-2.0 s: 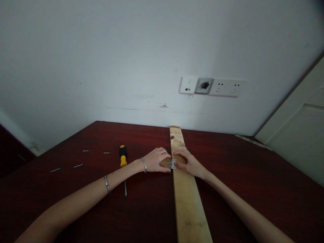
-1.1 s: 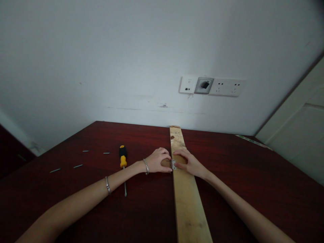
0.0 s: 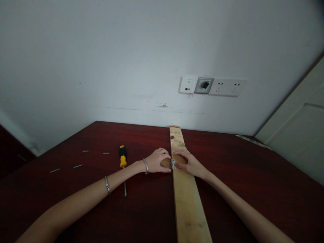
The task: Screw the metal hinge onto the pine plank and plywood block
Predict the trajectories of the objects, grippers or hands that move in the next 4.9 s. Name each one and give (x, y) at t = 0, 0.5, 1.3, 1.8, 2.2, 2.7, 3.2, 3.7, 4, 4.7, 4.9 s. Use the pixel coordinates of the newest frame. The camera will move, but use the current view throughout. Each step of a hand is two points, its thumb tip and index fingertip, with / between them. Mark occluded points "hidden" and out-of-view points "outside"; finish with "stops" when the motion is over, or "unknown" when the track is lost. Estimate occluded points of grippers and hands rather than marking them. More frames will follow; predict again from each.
silver screw: (106, 153) (106, 153) (106, 153) (106, 153) (106, 153) (108, 154) (147, 138) (165, 149) (169, 152) (171, 157) (172, 157)
left hand: (171, 174)/(171, 161) (169, 172)/(171, 156) (162, 172)/(166, 154) (136, 140)/(138, 137) (104, 154)/(106, 153) (104, 154)/(105, 155) (145, 139)/(145, 139) (165, 152)/(164, 151) (169, 156)/(167, 155) (172, 160)/(171, 160) (171, 160)/(171, 158)
right hand: (176, 163)/(173, 155) (176, 161)/(173, 155) (177, 160)/(174, 156) (187, 153)/(184, 153) (186, 154)/(184, 154) (186, 154)/(184, 154) (185, 154)/(183, 154) (183, 154)/(181, 154) (178, 153)/(177, 153) (173, 159)/(172, 158) (174, 158)/(174, 157)

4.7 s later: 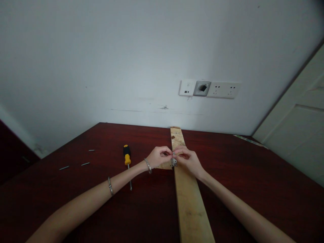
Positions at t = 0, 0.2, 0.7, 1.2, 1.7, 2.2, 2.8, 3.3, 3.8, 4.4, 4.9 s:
silver screw: (86, 164) (86, 164) (86, 164) (86, 164) (86, 164) (86, 164) (86, 164) (86, 164) (86, 165) (96, 158) (158, 142)
left hand: (173, 157)/(172, 157) (173, 157)/(172, 155) (168, 148)/(168, 147) (167, 149)/(168, 148) (168, 149)/(168, 148) (168, 149)/(168, 149) (159, 142)/(160, 140) (92, 153)/(93, 153) (83, 166)/(84, 164) (92, 159)/(92, 159) (157, 145)/(155, 145)

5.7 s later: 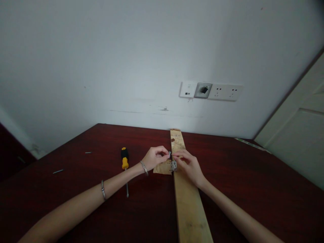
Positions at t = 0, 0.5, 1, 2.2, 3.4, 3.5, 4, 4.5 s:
silver screw: (170, 155) (172, 159) (174, 160) (176, 168) stops
silver screw: (58, 171) (58, 171) (58, 171) (58, 171) (58, 171) (58, 171) (60, 173) (68, 165)
left hand: (170, 157)/(168, 158) (171, 160)/(171, 161) (170, 159)/(172, 158) (164, 153)/(165, 152) (96, 145)/(97, 145) (76, 154)/(77, 154) (53, 176)/(56, 173) (64, 168)/(64, 167)
right hand: (175, 157)/(172, 157) (172, 160)/(172, 159) (174, 160)/(175, 160) (177, 169)/(176, 169) (180, 165)/(179, 167) stops

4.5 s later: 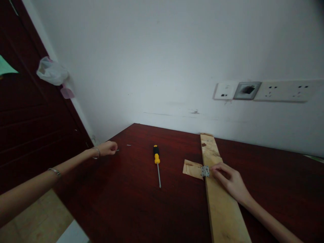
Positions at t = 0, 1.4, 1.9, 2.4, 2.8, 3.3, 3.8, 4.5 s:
silver screw: (117, 151) (207, 157) (209, 160) (211, 162) (207, 158) (203, 162) (202, 164) (201, 166)
left hand: (115, 152)/(115, 152) (208, 161)/(204, 160) (206, 168)/(204, 161) (198, 184)/(197, 164) (197, 180)/(197, 165) stops
right hand: (214, 170)/(212, 173) (212, 160)/(209, 159) (209, 162)/(209, 163) (211, 163)/(210, 163) (207, 158)/(206, 159) (203, 161)/(202, 161) (203, 163)/(202, 163) (202, 164)/(201, 165)

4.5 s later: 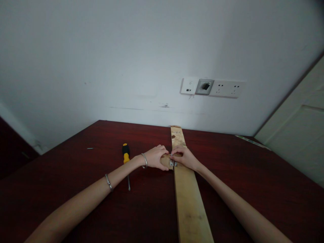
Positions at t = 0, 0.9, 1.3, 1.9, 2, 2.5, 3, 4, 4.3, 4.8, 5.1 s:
silver screw: (90, 148) (90, 148) (90, 148) (90, 148) (90, 148) (90, 148) (90, 148) (89, 149) (91, 148) (142, 131) (174, 140)
left hand: (167, 172)/(169, 157) (168, 173)/(169, 157) (169, 172)/(169, 157) (169, 172)/(170, 157) (168, 172)/(170, 158) (167, 173)/(171, 155) (149, 143)/(151, 137) (86, 150)/(87, 152) (89, 149)/(87, 151) (141, 133)/(141, 133) (174, 144)/(173, 144)
right hand: (171, 157)/(171, 157) (176, 154)/(172, 152) (172, 158)/(170, 157) (175, 157)/(172, 154) (178, 155)/(173, 151) (179, 152)/(175, 149) (179, 152)/(176, 151) (178, 152)/(175, 152) (178, 152)/(174, 152) (176, 152)/(173, 152) (176, 148)/(173, 147)

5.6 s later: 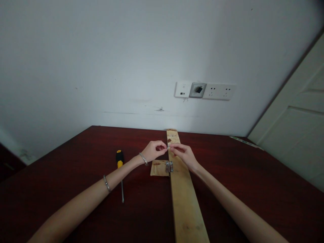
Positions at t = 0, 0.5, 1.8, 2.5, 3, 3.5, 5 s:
silver screw: (169, 147) (169, 150) (168, 166) (167, 167) (168, 166) (168, 166) (167, 169)
left hand: (167, 150)/(167, 151) (168, 159)/(169, 151) (166, 179)/(164, 161) (166, 178)/(165, 160) (166, 178)/(166, 160) (166, 178)/(165, 161) (124, 145)/(121, 142)
right hand: (171, 149)/(169, 148) (170, 152)/(170, 152) (168, 169)/(167, 167) (167, 170)/(167, 168) (168, 170)/(167, 168) (168, 172)/(167, 168) (176, 154)/(174, 152)

